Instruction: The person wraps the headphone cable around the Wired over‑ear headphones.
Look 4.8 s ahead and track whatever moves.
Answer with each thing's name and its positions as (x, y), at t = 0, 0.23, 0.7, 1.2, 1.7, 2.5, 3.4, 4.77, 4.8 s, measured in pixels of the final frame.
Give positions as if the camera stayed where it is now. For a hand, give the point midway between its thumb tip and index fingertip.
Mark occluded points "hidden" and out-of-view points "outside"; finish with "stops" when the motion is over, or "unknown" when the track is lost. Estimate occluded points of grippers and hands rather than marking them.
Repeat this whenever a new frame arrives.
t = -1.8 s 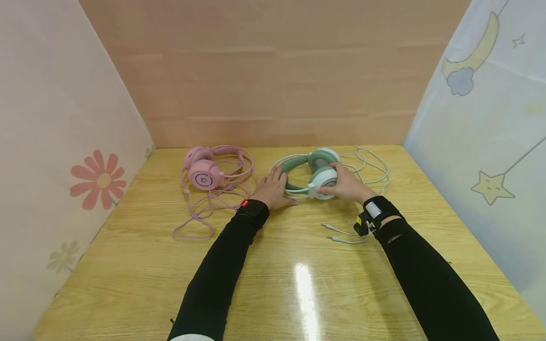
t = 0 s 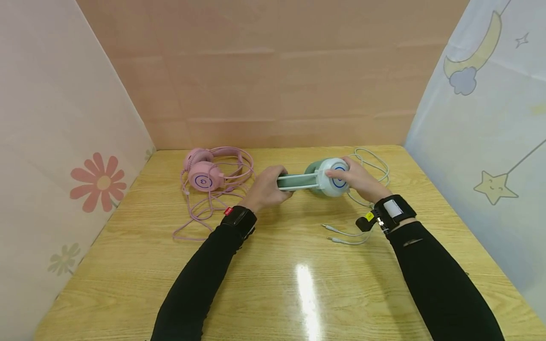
mint green wired over-ear headphones: (317, 178) (318, 178) (320, 177) (322, 177) (322, 176) (318, 174) (310, 168) (288, 164) (287, 164)
left hand: (294, 187) (294, 186) (296, 186) (299, 184) (291, 181) (277, 175) (268, 170) (261, 168) (260, 168)
right hand: (335, 167) (336, 166) (339, 165) (339, 167) (336, 165) (341, 159) (350, 185) (384, 215) (385, 216)

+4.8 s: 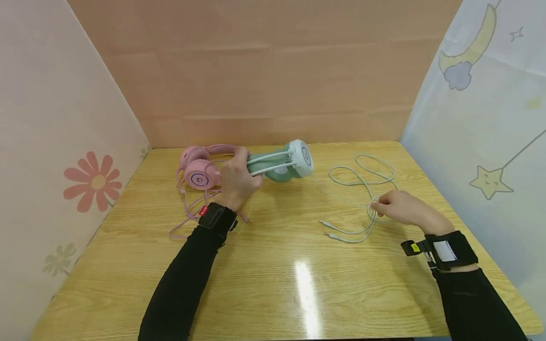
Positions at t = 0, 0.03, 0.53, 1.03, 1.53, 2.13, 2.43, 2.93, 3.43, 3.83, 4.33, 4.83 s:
mint green wired over-ear headphones: (283, 162) (282, 162) (281, 162) (290, 169) (295, 175) (310, 189) (314, 191) (318, 196) (319, 196) (318, 190) (315, 178) (312, 171)
left hand: (256, 166) (256, 166) (256, 166) (263, 168) (270, 173) (274, 179) (274, 180) (268, 182) (266, 179) (267, 179) (263, 180) (260, 178)
right hand: (380, 211) (381, 213) (350, 226) (319, 231) (308, 210) (315, 172) (320, 164) (325, 165) (327, 169) (327, 176) (337, 174) (324, 180)

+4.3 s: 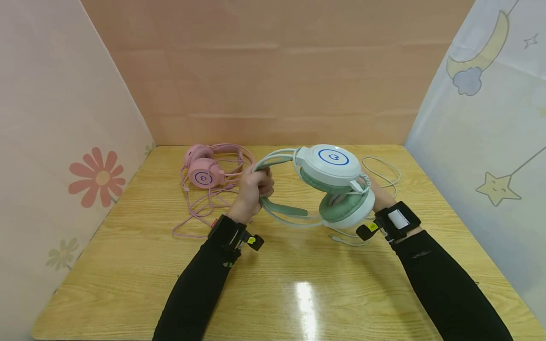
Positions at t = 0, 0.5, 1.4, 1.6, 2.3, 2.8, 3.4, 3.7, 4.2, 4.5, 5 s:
mint green wired over-ear headphones: (321, 180) (318, 173) (310, 156) (306, 152) (309, 157) (301, 160) (299, 164) (298, 165) (295, 167) (298, 170) (299, 172)
left hand: (268, 181) (265, 179) (258, 171) (255, 167) (256, 166) (256, 166) (258, 167) (259, 168) (261, 169) (265, 172) (267, 173)
right hand: (344, 176) (330, 182) (326, 196) (326, 202) (325, 213) (328, 224) (333, 229) (334, 228) (336, 222) (337, 220) (341, 218)

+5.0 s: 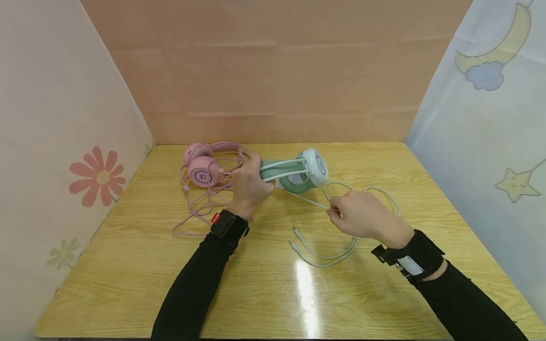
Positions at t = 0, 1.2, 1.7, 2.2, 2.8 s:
mint green wired over-ear headphones: (299, 170) (302, 174) (306, 176) (313, 185) (316, 188)
right hand: (341, 217) (346, 190) (342, 176) (335, 171) (334, 168)

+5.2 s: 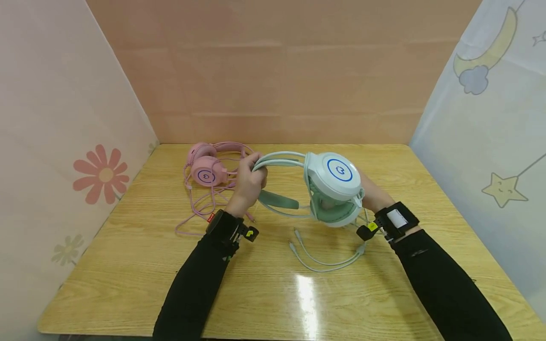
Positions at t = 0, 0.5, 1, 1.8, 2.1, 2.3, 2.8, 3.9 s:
mint green wired over-ear headphones: hidden (321, 177) (317, 167) (312, 156) (307, 153) (307, 153) (302, 148) (286, 141)

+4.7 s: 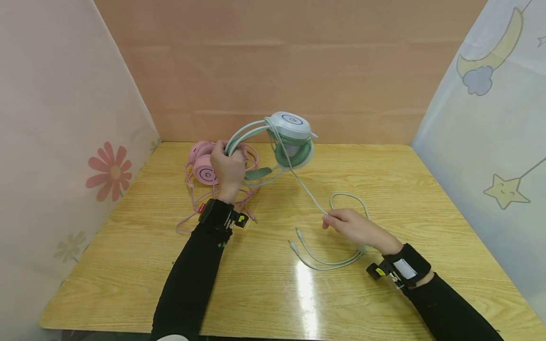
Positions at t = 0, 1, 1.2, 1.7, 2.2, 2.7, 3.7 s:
mint green wired over-ear headphones: hidden (276, 143) (275, 143) (277, 145) (283, 150) (291, 153) (300, 165)

